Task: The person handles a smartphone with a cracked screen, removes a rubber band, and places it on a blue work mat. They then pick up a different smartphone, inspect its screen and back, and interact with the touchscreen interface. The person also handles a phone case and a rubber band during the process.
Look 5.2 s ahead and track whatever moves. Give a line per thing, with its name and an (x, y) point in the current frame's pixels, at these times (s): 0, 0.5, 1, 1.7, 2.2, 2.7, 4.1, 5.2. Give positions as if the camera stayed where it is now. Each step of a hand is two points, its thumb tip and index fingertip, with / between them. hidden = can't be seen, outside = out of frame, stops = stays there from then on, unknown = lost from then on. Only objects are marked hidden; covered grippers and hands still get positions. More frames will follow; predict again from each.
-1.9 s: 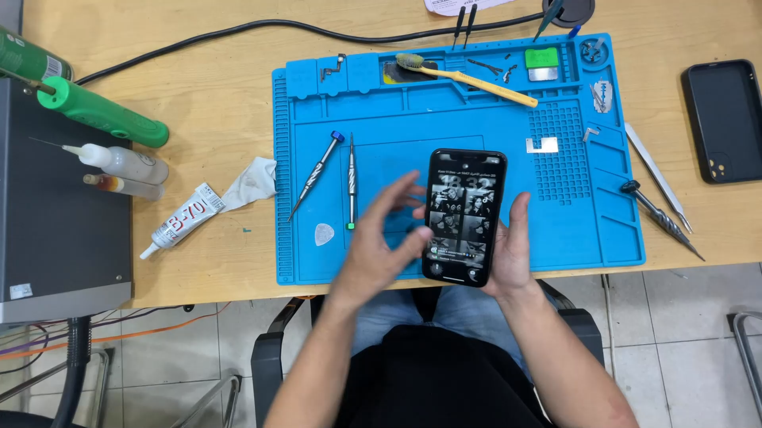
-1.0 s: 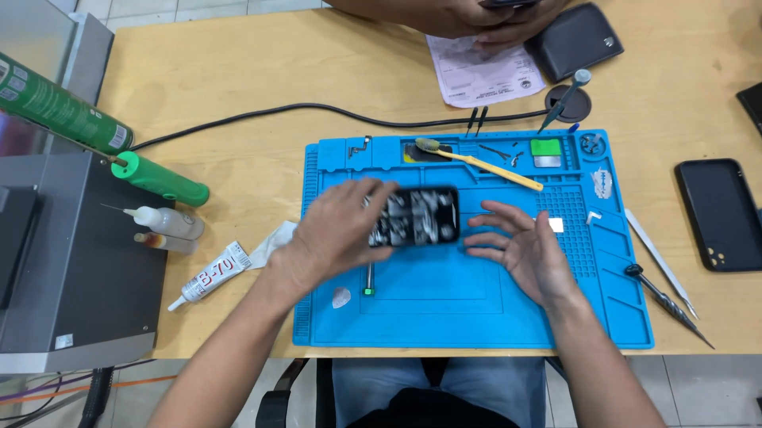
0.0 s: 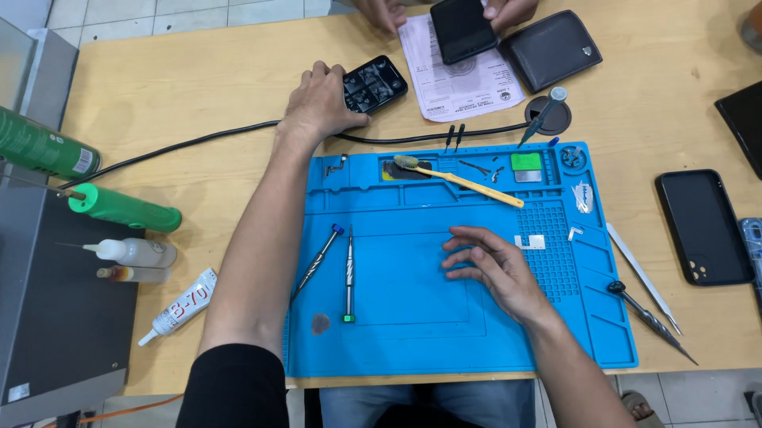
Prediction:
black smartphone: (367, 88) (374, 85) (371, 87) (345, 124) (345, 124) (345, 124) hidden hidden
left hand: (368, 121)/(339, 80) (374, 119)/(352, 72) (372, 122)/(354, 74) unknown
right hand: (471, 252)/(450, 231) (471, 251)/(449, 229) (472, 247)/(447, 231) (454, 260)/(447, 236) outside outside/(427, 414) outside/(424, 414) outside/(421, 417)

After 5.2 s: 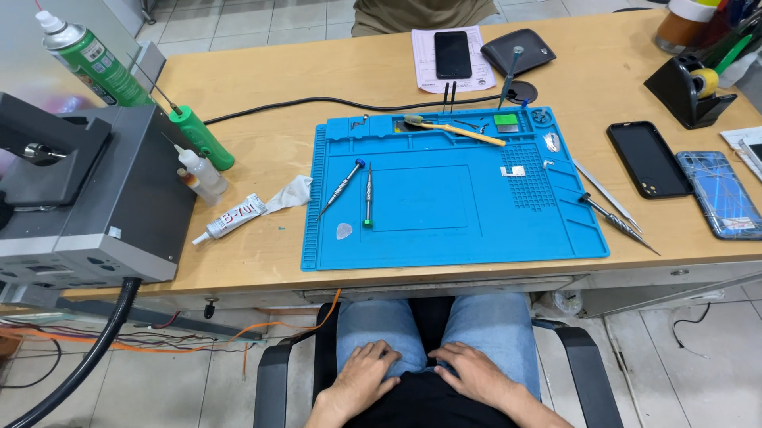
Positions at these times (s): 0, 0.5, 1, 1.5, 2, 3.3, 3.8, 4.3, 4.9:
blue-backed smartphone: (718, 194) (718, 194) (718, 194) (718, 194) (718, 194) (718, 194) (731, 199) (731, 227) (622, 174)
left hand: (397, 382)/(400, 358) (396, 382)/(400, 358) (394, 381)/(397, 356) (394, 380)/(398, 356) (395, 379)/(397, 356) (393, 341)/(397, 338) (389, 338)/(391, 338) (388, 337)/(390, 337) (385, 336)/(387, 333)
right hand: (433, 368)/(427, 357) (434, 368)/(427, 357) (434, 368)/(429, 357) (434, 368)/(428, 356) (434, 368)/(428, 356) (705, 203)/(734, 180) (708, 216)/outside (760, 197)/(750, 186) (656, 168)/(593, 153)

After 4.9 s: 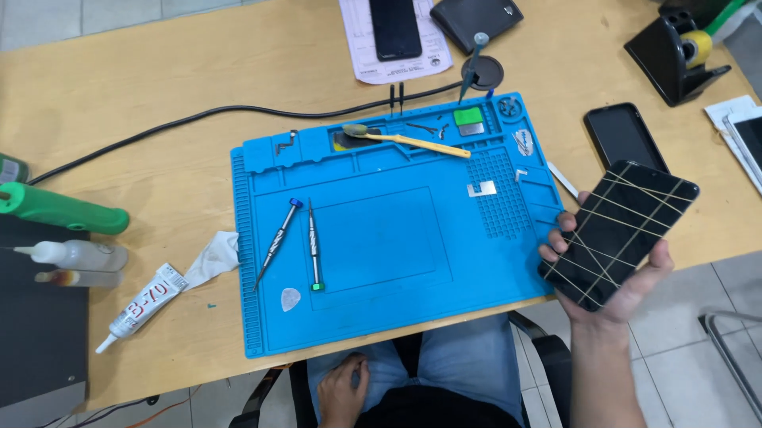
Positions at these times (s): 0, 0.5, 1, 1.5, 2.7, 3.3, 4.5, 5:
blue-backed smartphone: (619, 235) (596, 250) (569, 255) (576, 277) (580, 269) (609, 267) (593, 312) (581, 292)
tan rubber band: (631, 208) (609, 225) (580, 230) (591, 253) (602, 248) (641, 255) (630, 296) (616, 273)
tan rubber band: (599, 259) (577, 273) (554, 278) (558, 302) (551, 295) (487, 312) (469, 360) (562, 295)
left hand: (363, 365)/(364, 359) (364, 365)/(365, 360) (365, 365)/(365, 361) (499, 356)/(507, 349) (532, 329)/(527, 331) (433, 336)/(434, 334) (492, 358)/(493, 348) (437, 308)/(449, 295)
right hand: (663, 240)/(583, 199) (653, 256)/(561, 219) (618, 255)/(533, 215) (636, 278)/(548, 231) (589, 261)/(562, 230) (617, 261)/(611, 224) (606, 322)/(589, 293) (602, 284)/(557, 262)

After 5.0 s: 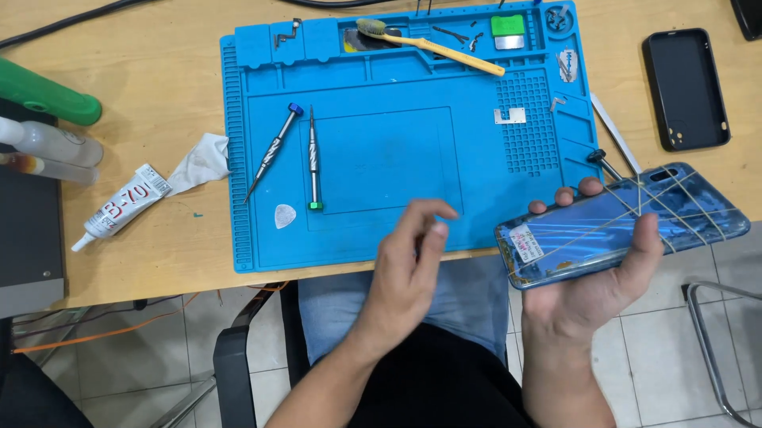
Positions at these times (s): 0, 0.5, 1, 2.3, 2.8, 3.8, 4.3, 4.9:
blue-backed smartphone: (621, 226) (620, 225) (521, 239) (473, 285) (459, 285) (454, 299) (454, 315) (489, 288)
tan rubber band: (669, 207) (663, 206) (537, 208) (476, 263) (465, 252) (453, 263) (436, 224) (396, 162)
tan rubber band: (595, 229) (587, 231) (515, 236) (470, 293) (457, 296) (451, 307) (460, 326) (489, 299)
left hand: (449, 232)/(463, 222) (517, 293)/(544, 267) (451, 253)/(458, 217) (383, 137)/(337, 118) (448, 225)/(450, 211) (430, 236)/(417, 241) (421, 182)/(411, 192) (395, 147)/(411, 128)
right hand: (651, 217)/(596, 193) (643, 210)/(600, 188) (524, 245)/(501, 182) (464, 285)/(427, 274) (452, 280)/(423, 268) (447, 291)/(415, 286) (454, 306)/(406, 305) (495, 273)/(453, 240)

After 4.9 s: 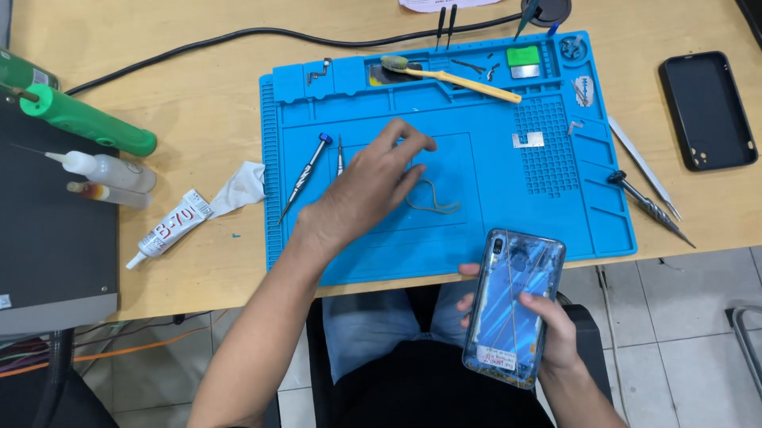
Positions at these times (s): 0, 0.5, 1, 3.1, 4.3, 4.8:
blue-backed smartphone: (514, 308) (552, 251) (561, 269) outside hidden hidden
tan rubber band: (514, 319) (529, 262) (555, 274) (220, 328) hidden hidden
white desk drawer: hidden hidden hidden hidden (198, 297) (191, 330)
left hand: (420, 172)/(435, 154) (504, 270)/(507, 265) (506, 287)/(505, 290) (233, 348)/(201, 306) (250, 297)/(251, 290) (238, 350)/(245, 343)
right hand: (520, 293)/(477, 260) (553, 256)/(528, 211) (557, 271)/(558, 224) (749, 150)/(761, 134) unknown

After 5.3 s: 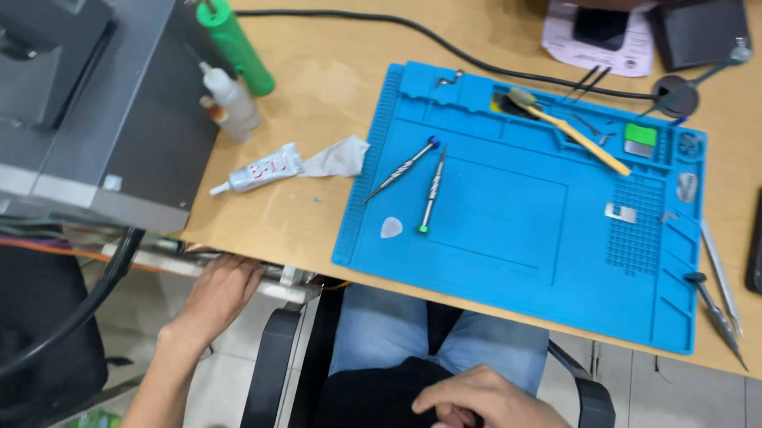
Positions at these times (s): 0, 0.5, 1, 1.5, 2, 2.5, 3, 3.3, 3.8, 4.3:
white desk drawer: (208, 269) (211, 274) (207, 271) (208, 269) (208, 269) (210, 273) (221, 255) (226, 255) hidden hidden
left hand: (260, 274)/(258, 270) (268, 270)/(265, 266) (271, 268)/(267, 272) (273, 266)/(269, 270) (269, 265)/(269, 261) (281, 289)/(246, 279) (282, 271)/(254, 263) (275, 268)/(255, 266) unknown
right hand: outside/(412, 406) (588, 161)/(570, 141) outside outside (647, 176)/(636, 151) (557, 300)/(541, 294) (546, 304)/(533, 300) (541, 305)/(530, 301) (546, 298)/(531, 295) outside

